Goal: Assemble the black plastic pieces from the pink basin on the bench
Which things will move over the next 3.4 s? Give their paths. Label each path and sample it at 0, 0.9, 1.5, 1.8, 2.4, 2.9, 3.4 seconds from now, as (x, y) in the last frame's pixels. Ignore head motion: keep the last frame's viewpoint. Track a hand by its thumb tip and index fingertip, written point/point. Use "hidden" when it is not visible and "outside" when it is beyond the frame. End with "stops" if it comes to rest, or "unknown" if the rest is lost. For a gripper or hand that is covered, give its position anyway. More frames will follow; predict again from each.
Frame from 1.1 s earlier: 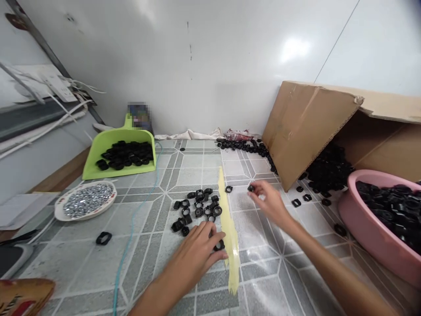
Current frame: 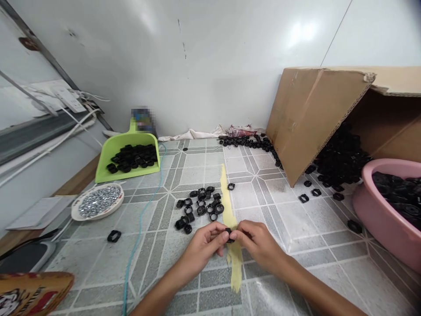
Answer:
round black plastic insert: (230, 235) (253, 260) (237, 222) (231, 230) (227, 229) (229, 228) (231, 231)
left hand: (230, 233)/(231, 236) (229, 227)/(229, 230) (229, 228)/(232, 228) (228, 227)/(231, 233) (227, 225)/(231, 238) (229, 226)/(232, 229) (230, 229)/(234, 232)
right hand: (231, 233)/(238, 244) (256, 289)/(240, 256) (237, 227)/(231, 217) (232, 235)/(225, 225) (239, 236)/(225, 229) (233, 228)/(233, 231) (231, 230)/(233, 234)

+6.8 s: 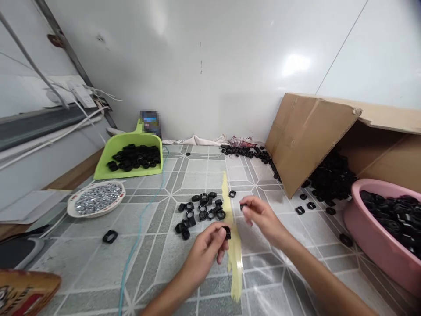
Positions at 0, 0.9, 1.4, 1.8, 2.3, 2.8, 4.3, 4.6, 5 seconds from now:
black plastic watch case: (226, 233) (230, 235) (230, 235) (231, 235) (233, 242) (233, 240) stops
round black plastic insert: (243, 206) (236, 230) (239, 225) (233, 233) (234, 242) (235, 242) (231, 236) (232, 241) (231, 237)
left hand: (226, 232)/(232, 232) (231, 235)/(231, 231) (233, 240)/(232, 226) (232, 232)/(231, 238) (233, 236)/(231, 240) (233, 232)/(231, 236) (230, 231)/(227, 241) (231, 236)/(229, 243) (230, 232)/(228, 243)
right hand: (240, 205)/(239, 204) (233, 234)/(228, 227) (241, 225)/(233, 218) (236, 237)/(229, 227) (235, 236)/(234, 253) (236, 235)/(234, 248) (233, 239)/(230, 233) (234, 241)/(231, 247) (235, 237)/(232, 236)

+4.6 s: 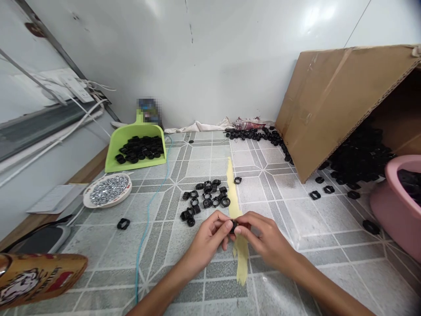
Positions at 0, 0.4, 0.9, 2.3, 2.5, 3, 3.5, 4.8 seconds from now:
black plastic watch case: (234, 226) (233, 224) (234, 225) (235, 234) (235, 228) (289, 208) hidden hidden
left hand: (233, 222)/(232, 229) (233, 219)/(231, 228) (234, 219)/(232, 229) (234, 229)/(238, 235) (231, 227)/(234, 227) (219, 214)/(219, 203) (223, 221)/(226, 218) (234, 228)/(235, 213)
right hand: (237, 227)/(234, 232) (238, 223)/(236, 222) (237, 223)/(239, 235) (233, 229)/(237, 248) (234, 226)/(239, 243) (287, 214)/(286, 199) (370, 212)/(378, 204) (236, 221)/(234, 207)

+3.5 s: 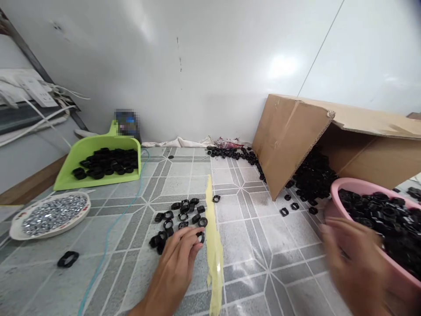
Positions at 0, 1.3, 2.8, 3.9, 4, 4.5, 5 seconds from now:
black plastic watch case: (201, 237) (207, 242) (206, 248) (210, 246) (210, 250) (208, 247) (210, 251)
round black plastic insert: hidden (215, 234) (208, 248) (211, 246) (212, 250) (209, 246) (211, 251)
left hand: (199, 245)/(202, 241) (210, 252)/(212, 235) (209, 250)/(208, 244) (212, 248)/(211, 247) (213, 250)/(212, 248) (212, 248)/(210, 253) (214, 252)/(211, 256)
right hand: (321, 226)/(325, 219) (212, 244)/(211, 228) (210, 256)/(207, 250) (214, 251)/(210, 250) (217, 243)/(218, 262) (213, 247)/(211, 261) (215, 243)/(215, 265)

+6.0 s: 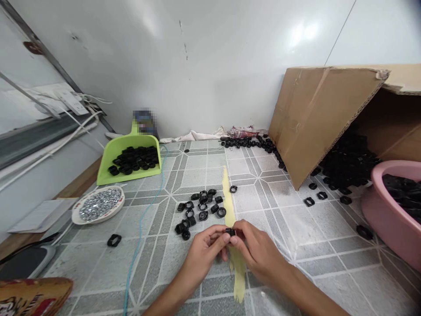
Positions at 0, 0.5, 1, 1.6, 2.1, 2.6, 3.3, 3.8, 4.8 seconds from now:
black plastic watch case: (231, 233) (231, 232) (232, 234) (232, 240) (265, 213) hidden hidden hidden hidden
black plastic watch case: hidden hidden hidden hidden hidden (215, 221) (226, 237) (222, 243) (229, 235)
left hand: (233, 235)/(234, 233) (233, 241)/(232, 231) (235, 238)/(239, 243) (232, 246)/(236, 238) (221, 230)/(222, 209) (219, 229)/(219, 224) (233, 241)/(227, 233) (236, 250)/(232, 244) (231, 237)/(235, 227)
right hand: (232, 236)/(232, 240) (235, 234)/(231, 237) (234, 237)/(237, 245) (233, 234)/(232, 247) (268, 223)/(265, 212) (387, 222)/(380, 217) (244, 140)/(246, 139) (232, 231)/(230, 223) (232, 235)/(233, 232)

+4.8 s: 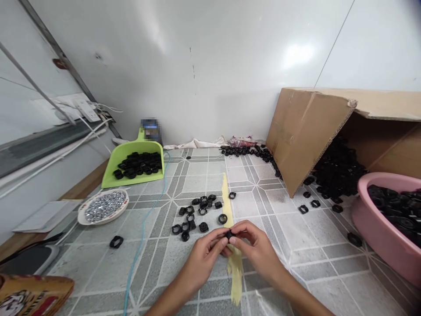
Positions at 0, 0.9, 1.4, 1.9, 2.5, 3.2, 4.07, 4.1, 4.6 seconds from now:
black plastic watch case: (228, 236) (229, 237) (233, 239) (231, 237) (233, 239) (231, 236) (233, 246) (234, 246) (258, 232)
left hand: (230, 238)/(234, 229) (231, 237)/(232, 235) (234, 241)/(233, 240) (234, 239)/(234, 238) (236, 241)/(235, 240) (231, 236)/(233, 238) (231, 254)/(236, 242) (229, 252)/(237, 240) (225, 235)/(234, 219)
right hand: (232, 236)/(232, 233) (237, 242)/(229, 237) (237, 229)/(238, 249) (234, 234)/(236, 243) (236, 234)/(235, 241) (231, 240)/(235, 246) (231, 232)/(236, 256) (232, 232)/(235, 254) (263, 238)/(262, 232)

